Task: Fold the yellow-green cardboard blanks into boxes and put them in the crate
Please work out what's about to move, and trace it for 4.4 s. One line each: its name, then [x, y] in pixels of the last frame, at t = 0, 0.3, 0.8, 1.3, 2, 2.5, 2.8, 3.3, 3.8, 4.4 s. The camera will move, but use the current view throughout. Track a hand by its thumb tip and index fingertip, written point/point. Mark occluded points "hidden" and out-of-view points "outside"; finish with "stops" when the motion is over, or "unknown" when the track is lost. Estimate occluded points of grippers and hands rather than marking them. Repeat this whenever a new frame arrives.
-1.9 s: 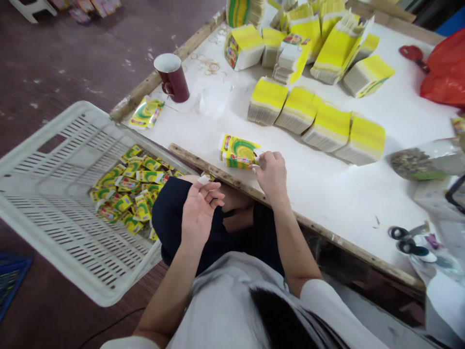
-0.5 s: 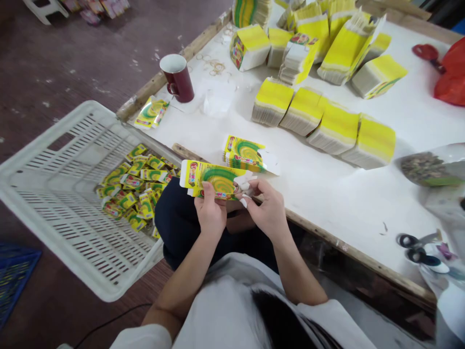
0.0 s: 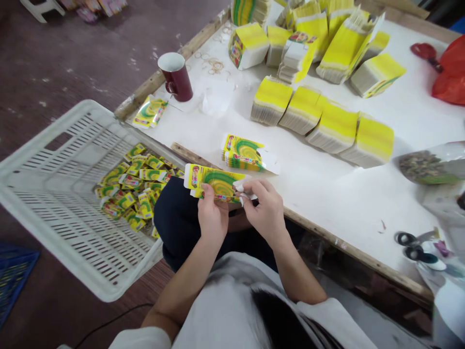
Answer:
yellow-green cardboard box blank: [217, 183] [218, 185] [220, 185] [220, 186] [223, 192] [222, 191] [220, 189] [219, 190] [220, 192] [224, 190]
left hand: [206, 177]/[214, 173] [207, 179]/[217, 175] [211, 180]/[223, 179] [204, 179]/[219, 174] [216, 195]/[226, 194] [213, 194]/[224, 194] [210, 192]/[221, 192] [209, 186]/[214, 183] [205, 193]/[217, 191] [214, 193]/[224, 194]
right hand: [244, 194]/[240, 193] [243, 195]/[239, 194] [245, 198]/[244, 199] [244, 198]/[240, 197] [238, 202]/[244, 200] [235, 202]/[239, 200] [233, 204]/[236, 198] [230, 208]/[231, 197] [234, 212]/[240, 209] [238, 207]/[243, 205]

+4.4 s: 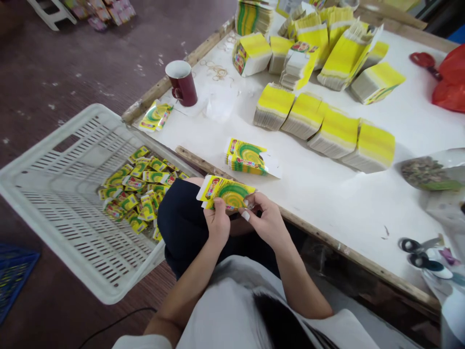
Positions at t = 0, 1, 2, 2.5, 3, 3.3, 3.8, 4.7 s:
yellow-green cardboard box blank: [227, 193] [216, 199] [249, 219] [241, 208] [241, 209] [222, 193] hidden hidden
yellow-green cardboard box blank: [248, 155] [248, 155] [248, 155] [248, 155] [248, 155] [248, 155] [247, 154] [216, 209]
left hand: [218, 196]/[227, 197] [202, 209]/[219, 193] [248, 228]/[248, 203] [243, 212]/[239, 194] [246, 218]/[240, 194] [228, 211]/[218, 185] [209, 188]/[213, 178] [208, 207]/[229, 191]
right hand: [241, 210]/[246, 208] [234, 217]/[232, 211] [253, 211]/[237, 196] [252, 202]/[240, 186] [253, 220]/[244, 208] [252, 210]/[261, 176] [257, 166]/[258, 160] [234, 221]/[237, 214]

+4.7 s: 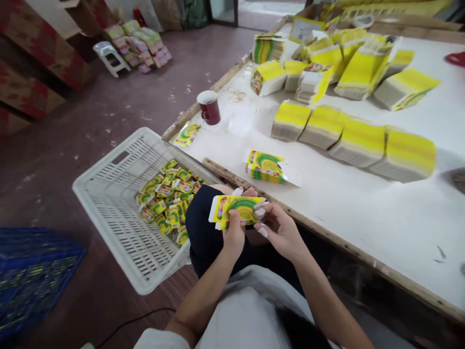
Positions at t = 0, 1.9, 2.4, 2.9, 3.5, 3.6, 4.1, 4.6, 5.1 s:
yellow-green cardboard box blank: [238, 210] [246, 265] [245, 255] [241, 216] [221, 203] [220, 203] [226, 204] [239, 206] [239, 206]
left hand: [232, 206]/[249, 195] [241, 251]/[248, 238] [234, 240]/[244, 224] [227, 201]/[244, 197] [198, 209]/[224, 188] [199, 209]/[225, 188] [209, 203]/[230, 191] [228, 204]/[233, 201] [239, 204]/[240, 197]

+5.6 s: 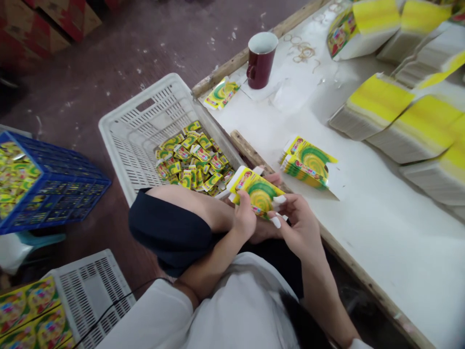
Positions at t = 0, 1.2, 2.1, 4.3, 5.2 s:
yellow-green cardboard box blank: [256, 191] [287, 198] [283, 211] hidden hidden
yellow-green cardboard box blank: [310, 160] [310, 160] [310, 160] [254, 193] [282, 210]
left hand: [239, 189]/[269, 185] [243, 194]/[256, 168] [285, 224]/[288, 195] [258, 196]/[262, 189] [291, 226]/[288, 191]
right hand: [268, 212]/[275, 204] [320, 202]/[304, 203] unknown

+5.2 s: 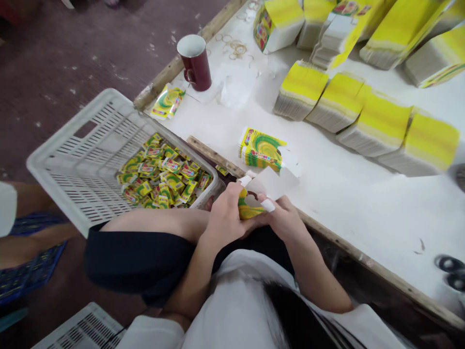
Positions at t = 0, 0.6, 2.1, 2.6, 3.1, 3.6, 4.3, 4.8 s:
yellow-green cardboard box blank: [264, 148] [264, 148] [206, 204] [238, 187] [251, 201] [248, 198] [235, 188] hidden
left hand: [261, 215]/[249, 184] [249, 206]/[241, 182] [191, 203]/[216, 191] [202, 191]/[212, 176] [261, 212]/[246, 181] [247, 208]/[237, 179] [244, 202]/[226, 178] [214, 180]/[215, 178]
right hand: [259, 191]/[251, 174] [254, 199]/[244, 176] [227, 228]/[232, 208] [274, 188]/[264, 189] [260, 193]/[261, 169] [257, 200]/[249, 178] [256, 200]/[271, 164] [278, 163]/[284, 160]

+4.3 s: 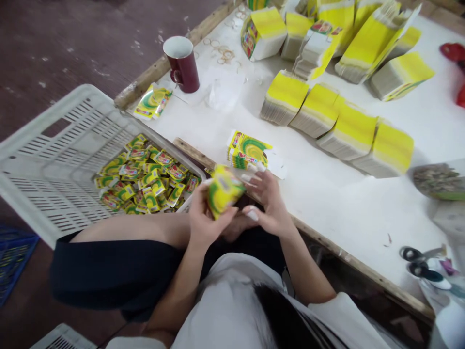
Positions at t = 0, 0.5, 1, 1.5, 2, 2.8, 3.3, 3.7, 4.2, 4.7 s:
yellow-green cardboard box blank: [251, 150] [258, 146] [200, 202] [211, 199] [230, 203] [236, 202] [236, 207] [236, 209] [131, 183] hidden
yellow-green cardboard box blank: hidden hidden [248, 151] [248, 151] [248, 151] [248, 151] [248, 151] [248, 151] [250, 149] [258, 147]
left hand: [232, 205]/[215, 181] [202, 183]/[203, 182] [199, 198]/[210, 181] [197, 199]/[208, 193] [247, 220]/[224, 180] [238, 212]/[231, 187] [237, 217]/[234, 190] [242, 223]/[239, 196] [154, 196]/[176, 187] [210, 190]/[212, 180]
right hand: [244, 203]/[258, 168] [265, 166]/[270, 163] [229, 213]/[232, 202] [222, 212]/[227, 201] [252, 204]/[244, 214] [236, 208]/[236, 182] [244, 213]/[235, 184] [245, 228]/[241, 206] [265, 164]/[268, 159] [264, 165]/[274, 162]

